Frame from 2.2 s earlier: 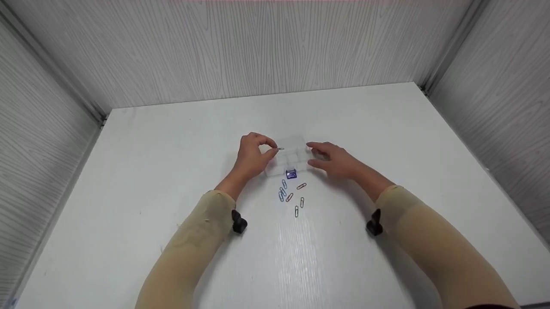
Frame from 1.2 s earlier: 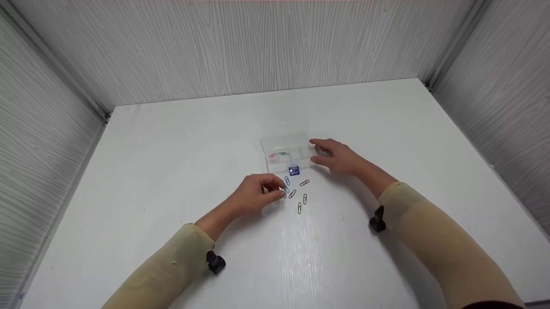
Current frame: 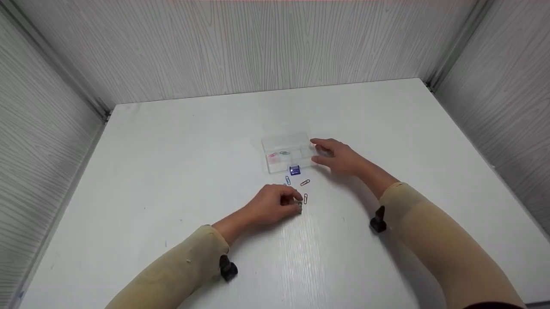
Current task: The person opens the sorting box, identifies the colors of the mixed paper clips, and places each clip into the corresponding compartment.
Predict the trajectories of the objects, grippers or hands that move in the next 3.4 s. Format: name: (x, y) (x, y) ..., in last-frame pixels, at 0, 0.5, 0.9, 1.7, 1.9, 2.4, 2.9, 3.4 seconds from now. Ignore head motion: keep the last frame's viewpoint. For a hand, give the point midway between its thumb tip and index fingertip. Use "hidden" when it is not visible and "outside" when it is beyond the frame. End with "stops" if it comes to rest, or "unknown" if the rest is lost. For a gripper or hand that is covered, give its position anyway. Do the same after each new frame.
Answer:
green paper clip: (300, 208) (300, 207) (300, 207) (300, 208) (301, 207) (300, 204) (287, 160) (281, 144)
left hand: (297, 202) (297, 203) (297, 204) (295, 203) (294, 203) (293, 199) (279, 158) (273, 141)

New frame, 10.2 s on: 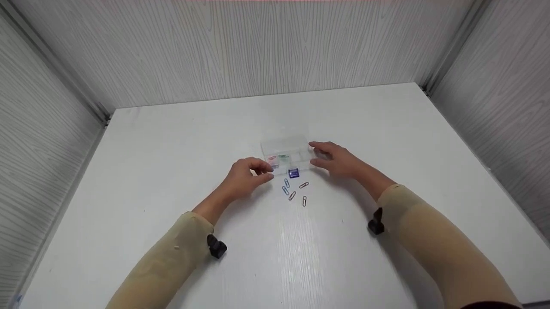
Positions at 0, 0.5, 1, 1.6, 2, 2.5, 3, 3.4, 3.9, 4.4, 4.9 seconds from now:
blue paper clip: (285, 191) (285, 191) (285, 191) (285, 192) (284, 195) (284, 195) (284, 195) (286, 196) (285, 196) (282, 190) (277, 166)
left hand: (269, 169) (278, 188) (280, 189) (280, 191) (279, 193) (280, 192) (280, 191) (280, 192) (279, 192) (276, 186) (270, 163)

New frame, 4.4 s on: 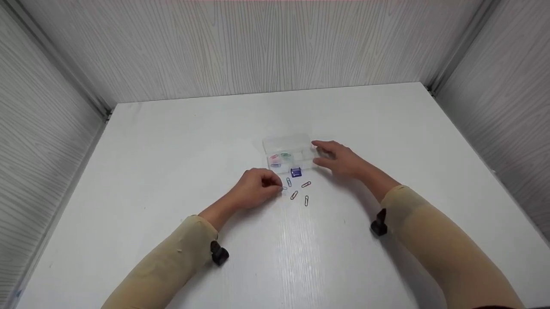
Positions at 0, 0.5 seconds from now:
blue paper clip: (284, 189) (279, 164)
left hand: (278, 184) (273, 161)

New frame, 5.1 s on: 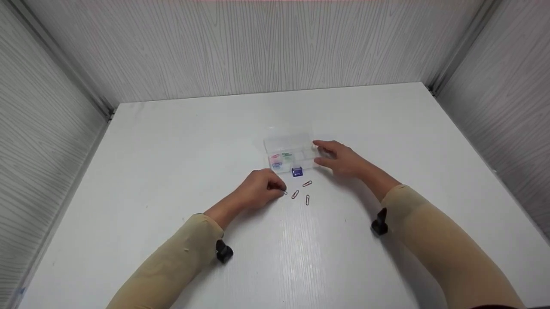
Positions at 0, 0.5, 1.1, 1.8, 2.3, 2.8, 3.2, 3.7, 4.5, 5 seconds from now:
blue paper clip: (284, 192) (285, 192) (285, 177) (281, 164) (280, 167) hidden hidden hidden hidden hidden
left hand: (281, 188) (280, 188) (278, 172) (276, 157) (276, 157) (288, 179) (292, 186) (293, 189) stops

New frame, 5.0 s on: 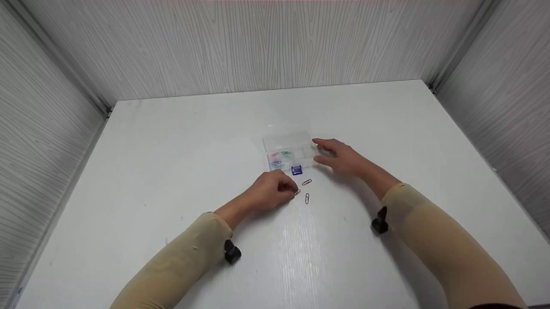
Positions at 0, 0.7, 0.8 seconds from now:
dark red paper clip: (297, 192) (299, 184) (299, 177)
left hand: (292, 189) (293, 180) (293, 173)

